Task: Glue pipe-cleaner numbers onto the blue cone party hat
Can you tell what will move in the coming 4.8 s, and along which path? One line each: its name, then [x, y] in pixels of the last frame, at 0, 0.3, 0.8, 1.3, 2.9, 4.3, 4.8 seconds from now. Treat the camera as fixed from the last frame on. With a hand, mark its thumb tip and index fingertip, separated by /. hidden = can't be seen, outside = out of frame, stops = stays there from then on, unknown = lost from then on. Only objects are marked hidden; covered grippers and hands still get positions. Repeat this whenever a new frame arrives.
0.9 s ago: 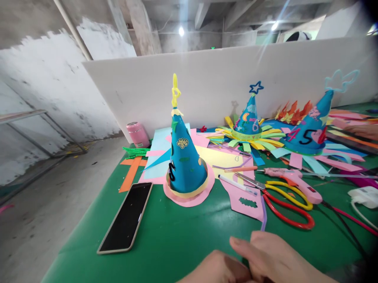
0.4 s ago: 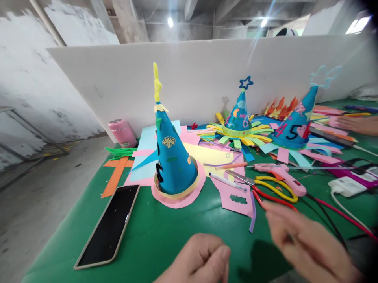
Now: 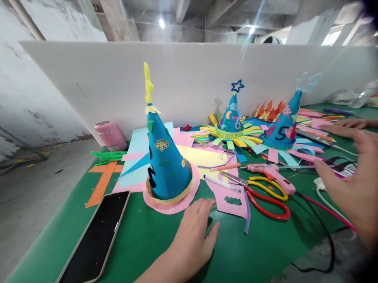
cream pipe cleaner: hidden hidden hidden hidden hidden [217, 134] [206, 160]
left hand: [216, 225]/[219, 206] [220, 224]/[226, 210] [227, 234]/[229, 211] [228, 238]/[228, 213] [230, 238]/[226, 212] [230, 238]/[226, 211] [217, 225]/[221, 203]

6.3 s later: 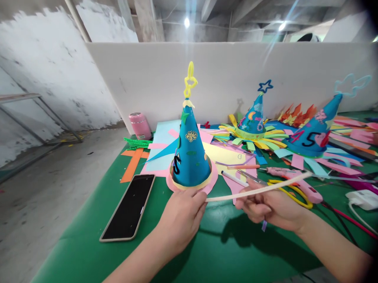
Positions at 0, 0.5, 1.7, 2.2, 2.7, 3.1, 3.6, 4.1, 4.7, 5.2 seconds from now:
cream pipe cleaner: [245, 194] [224, 173] [221, 165] [226, 176] [240, 222] [232, 235] [239, 232] [217, 229] [206, 238] [141, 227]
left hand: [205, 201]/[205, 208] [201, 189]/[205, 192] [210, 201]/[219, 212] [210, 205]/[207, 227] [200, 199]/[190, 224] [204, 198]/[200, 217] [204, 201]/[205, 214] [203, 197]/[204, 209] [217, 207]/[224, 221] [177, 236]/[184, 241]
right hand: [245, 188]/[239, 213] [229, 172]/[228, 181] [228, 168]/[224, 172] [239, 164]/[234, 163] [208, 202]/[211, 210] [205, 207]/[208, 216] [208, 204]/[209, 213] [206, 193]/[207, 203] [211, 186]/[211, 193] [204, 210]/[214, 218]

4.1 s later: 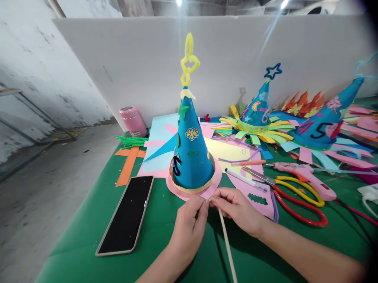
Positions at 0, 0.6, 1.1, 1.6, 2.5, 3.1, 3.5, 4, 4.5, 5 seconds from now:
cream pipe cleaner: [227, 240] [216, 253] [139, 245] outside outside outside [149, 281] [155, 272] outside outside
left hand: [208, 203]/[210, 216] [226, 216]/[234, 231] [182, 252]/[190, 255] [209, 259]/[214, 278] [193, 246]/[197, 268] [209, 231]/[212, 256] [214, 233]/[215, 259] [215, 216]/[220, 222] [220, 209]/[224, 217] [222, 215]/[224, 229]
right hand: [212, 198]/[214, 209] [217, 190]/[217, 198] [211, 219]/[222, 227] [233, 180]/[233, 196] [281, 162]/[280, 151] [205, 218]/[206, 222] [212, 221]/[215, 224] [212, 200]/[211, 200] [212, 196]/[209, 193] [217, 194]/[210, 198]

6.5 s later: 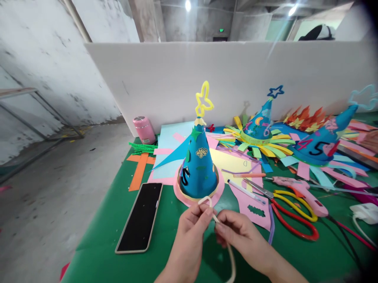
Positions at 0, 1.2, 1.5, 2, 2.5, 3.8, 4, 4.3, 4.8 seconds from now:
cream pipe cleaner: [233, 263] [253, 266] [254, 269] [251, 262] [248, 260] [254, 255] [252, 252] [251, 255] [240, 264]
left hand: [212, 208]/[214, 213] [218, 213]/[219, 231] [223, 215]/[220, 226] [221, 221]/[216, 231] [220, 218]/[217, 227] [216, 218]/[213, 227] [218, 221]/[213, 228] [218, 215]/[213, 225] [210, 209]/[205, 221]
right hand: [216, 225]/[219, 237] [224, 221]/[229, 232] [228, 224]/[235, 239] [228, 220]/[237, 235] [225, 218]/[231, 231] [226, 217]/[232, 230] [225, 214]/[233, 228] [222, 213]/[231, 228] [216, 221]/[218, 234]

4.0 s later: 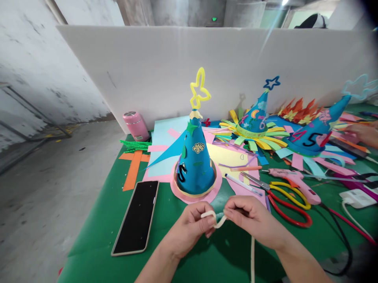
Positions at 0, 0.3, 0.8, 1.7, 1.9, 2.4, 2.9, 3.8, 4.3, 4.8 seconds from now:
cream pipe cleaner: [253, 247] [252, 249] [241, 259] [194, 238] [194, 266] [196, 260] [190, 267] [161, 243] [190, 265] [194, 267]
left hand: [217, 217]/[213, 225] [217, 211]/[213, 221] [209, 206]/[205, 218] [217, 206]/[208, 220] [216, 211]/[209, 222] [217, 212]/[220, 226] [217, 222]/[214, 233] [217, 232]/[214, 242] [218, 229]/[218, 235] [219, 218]/[215, 229]
right hand: [225, 210]/[233, 223] [222, 209]/[231, 223] [215, 218]/[218, 231] [206, 221]/[205, 234] [215, 226]/[220, 234] [217, 211]/[216, 210] [217, 214]/[224, 224] [218, 218]/[227, 230] [216, 205]/[220, 213] [211, 203]/[216, 213]

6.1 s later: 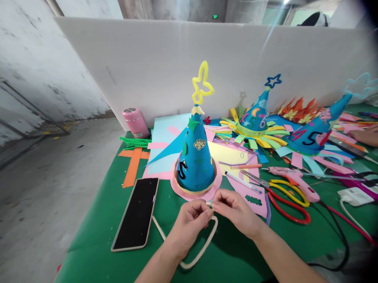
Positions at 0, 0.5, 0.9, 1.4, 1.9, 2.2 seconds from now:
left hand: [213, 210]/[209, 222] [211, 206]/[209, 214] [206, 201]/[204, 211] [209, 208]/[212, 212] [207, 208]/[209, 215] [209, 203]/[209, 209]
right hand: [212, 202]/[220, 211] [212, 212]/[221, 221] [212, 215]/[220, 224] [212, 203]/[220, 213] [211, 202]/[217, 214] [211, 201]/[216, 213]

